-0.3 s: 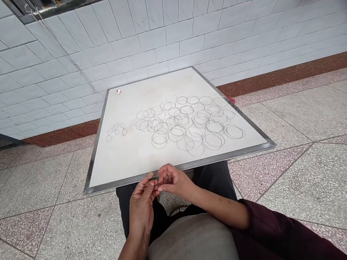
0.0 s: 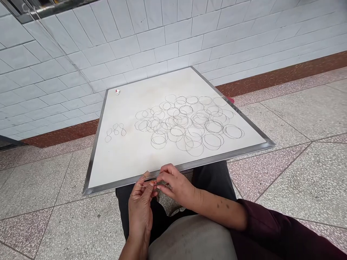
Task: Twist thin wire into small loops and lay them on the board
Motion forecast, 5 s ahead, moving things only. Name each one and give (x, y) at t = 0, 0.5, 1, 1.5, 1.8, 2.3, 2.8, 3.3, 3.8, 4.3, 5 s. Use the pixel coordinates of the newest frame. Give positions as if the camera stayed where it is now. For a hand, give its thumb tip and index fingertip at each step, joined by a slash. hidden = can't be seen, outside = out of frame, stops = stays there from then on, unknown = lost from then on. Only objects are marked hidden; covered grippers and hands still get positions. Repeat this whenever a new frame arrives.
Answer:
thin wire twisted into a figure-eight loop: (156, 183) (156, 184) (157, 185) (159, 186) (159, 186) (159, 186) (159, 184) (159, 185) (159, 187) (159, 189) (161, 194)
left hand: (153, 182)/(147, 173) (153, 181)/(145, 171) (155, 182)/(146, 171) (159, 183)/(150, 170) (159, 183)/(151, 170) (160, 182)/(151, 170) (158, 181)/(150, 170) (157, 180)/(149, 169) (159, 182)/(151, 170) (158, 184)/(152, 171) (161, 190)/(158, 176)
right hand: (160, 187)/(157, 183) (161, 187)/(157, 185) (160, 188)/(159, 184) (162, 189)/(159, 181) (162, 189)/(159, 182) (162, 189)/(158, 187) (160, 189)/(158, 181) (161, 189)/(160, 184) (162, 192)/(159, 190) (161, 196)/(159, 190) (165, 192)/(160, 198)

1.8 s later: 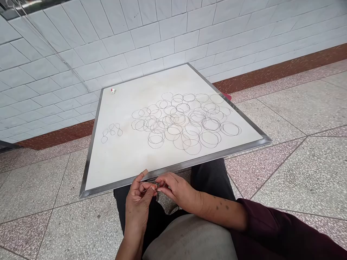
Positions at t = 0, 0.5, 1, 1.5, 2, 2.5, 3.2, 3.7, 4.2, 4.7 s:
thin wire twisted into a figure-eight loop: (156, 186) (156, 187) (156, 185) (156, 185) (156, 188) (156, 190) (158, 195) (157, 191) stops
left hand: (156, 184)/(147, 171) (157, 183)/(147, 171) (155, 182)/(146, 170) (154, 181)/(145, 170) (156, 183)/(148, 170) (155, 185)/(149, 171) (158, 191)/(155, 176) (158, 190)/(155, 174) (157, 189)/(151, 171) (155, 187)/(150, 168)
right hand: (160, 189)/(156, 183) (159, 190)/(155, 188) (158, 190)/(155, 181) (158, 190)/(157, 185) (159, 192)/(157, 191) (159, 197)/(156, 191) (162, 193)/(158, 199) (160, 192)/(157, 195) (160, 192)/(157, 195) (161, 188)/(160, 191)

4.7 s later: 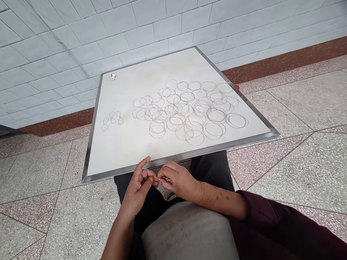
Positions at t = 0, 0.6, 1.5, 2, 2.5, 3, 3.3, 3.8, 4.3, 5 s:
thin wire twisted into a figure-eight loop: (158, 179) (159, 173) (156, 171) (153, 171) (146, 171) (143, 173) (141, 177) (142, 177) (147, 179) (149, 182)
left hand: (155, 176)/(150, 157) (159, 175)/(152, 164) (154, 174)/(149, 166) (150, 172)/(144, 163) (144, 170)/(141, 162) (144, 176)/(138, 159) (144, 176)/(135, 160) (145, 183)/(136, 166) (147, 182)/(139, 167) (148, 183)/(142, 168)
right hand: (161, 177)/(160, 180) (163, 174)/(161, 176) (160, 173)/(159, 173) (156, 173)/(155, 173) (150, 173)/(150, 177) (141, 177)/(142, 174) (137, 179)/(142, 177) (138, 176)/(144, 175) (142, 174)/(148, 173) (143, 178)/(149, 176)

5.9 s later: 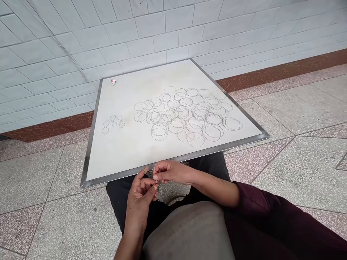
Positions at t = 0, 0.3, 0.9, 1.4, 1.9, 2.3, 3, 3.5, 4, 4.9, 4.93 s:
thin wire twisted into a figure-eight loop: (157, 183) (157, 185) (160, 188) (161, 190) (162, 195) (164, 199) (160, 193) (157, 190) (156, 188) (154, 182) (154, 182)
left hand: (158, 183)/(148, 168) (157, 182)/(151, 169) (160, 186)/(156, 172) (162, 188)/(158, 173) (163, 194)/(157, 171) (168, 196)/(161, 172) (163, 189)/(149, 169) (158, 187)/(149, 171) (158, 185)/(150, 172) (153, 180)/(149, 170) (153, 181)/(149, 170)
right hand: (152, 179)/(156, 178) (152, 180)/(156, 179) (154, 184)/(159, 183) (154, 186)/(159, 186) (158, 189)/(157, 192) (160, 193)/(160, 196) (157, 186)/(154, 184) (158, 196)/(158, 191) (157, 194)/(158, 190) (157, 187)/(155, 184) (157, 187)/(155, 184)

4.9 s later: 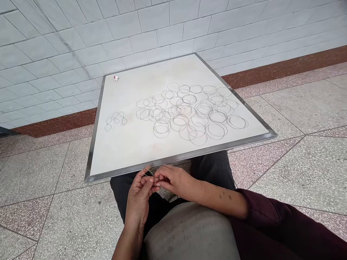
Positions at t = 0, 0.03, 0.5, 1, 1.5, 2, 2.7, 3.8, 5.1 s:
thin wire twisted into a figure-eight loop: (155, 179) (155, 179) (155, 179) (156, 179) (157, 179) (158, 178) (159, 178) (128, 157) (115, 135)
left hand: (154, 177)/(150, 167) (154, 178)/(150, 167) (155, 179)/(150, 168) (156, 179)/(151, 169) (158, 182)/(151, 169) (161, 182)/(151, 167) (158, 182)/(151, 167) (127, 151)/(120, 147) (103, 147)/(98, 142)
right hand: (157, 184)/(156, 181) (157, 184)/(156, 181) (158, 184)/(156, 181) (160, 184)/(157, 183) (160, 182)/(158, 182) (161, 179)/(159, 180) (162, 179)/(160, 178) (142, 160)/(138, 156) (147, 155)/(145, 157)

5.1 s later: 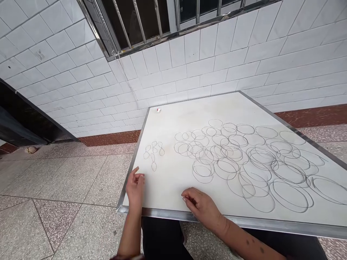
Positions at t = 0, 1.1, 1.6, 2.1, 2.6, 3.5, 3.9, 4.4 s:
thin wire twisted into a figure-eight loop: (153, 161) (153, 161) (153, 161) (153, 161) (155, 160) (168, 156) (164, 156) (164, 159)
left hand: (143, 175)/(139, 167) (154, 170)/(150, 161) (153, 169)/(147, 158) (153, 170)/(147, 158) (153, 169)/(147, 159) (160, 157)/(163, 155) (161, 158)/(163, 156) (165, 160)/(163, 155)
right hand: (187, 198)/(184, 200) (181, 195)/(179, 195) (159, 156)/(156, 153) (156, 157)/(154, 155) (157, 155)/(157, 155) (169, 148)/(170, 150) (166, 147)/(166, 150) (163, 151)/(165, 155)

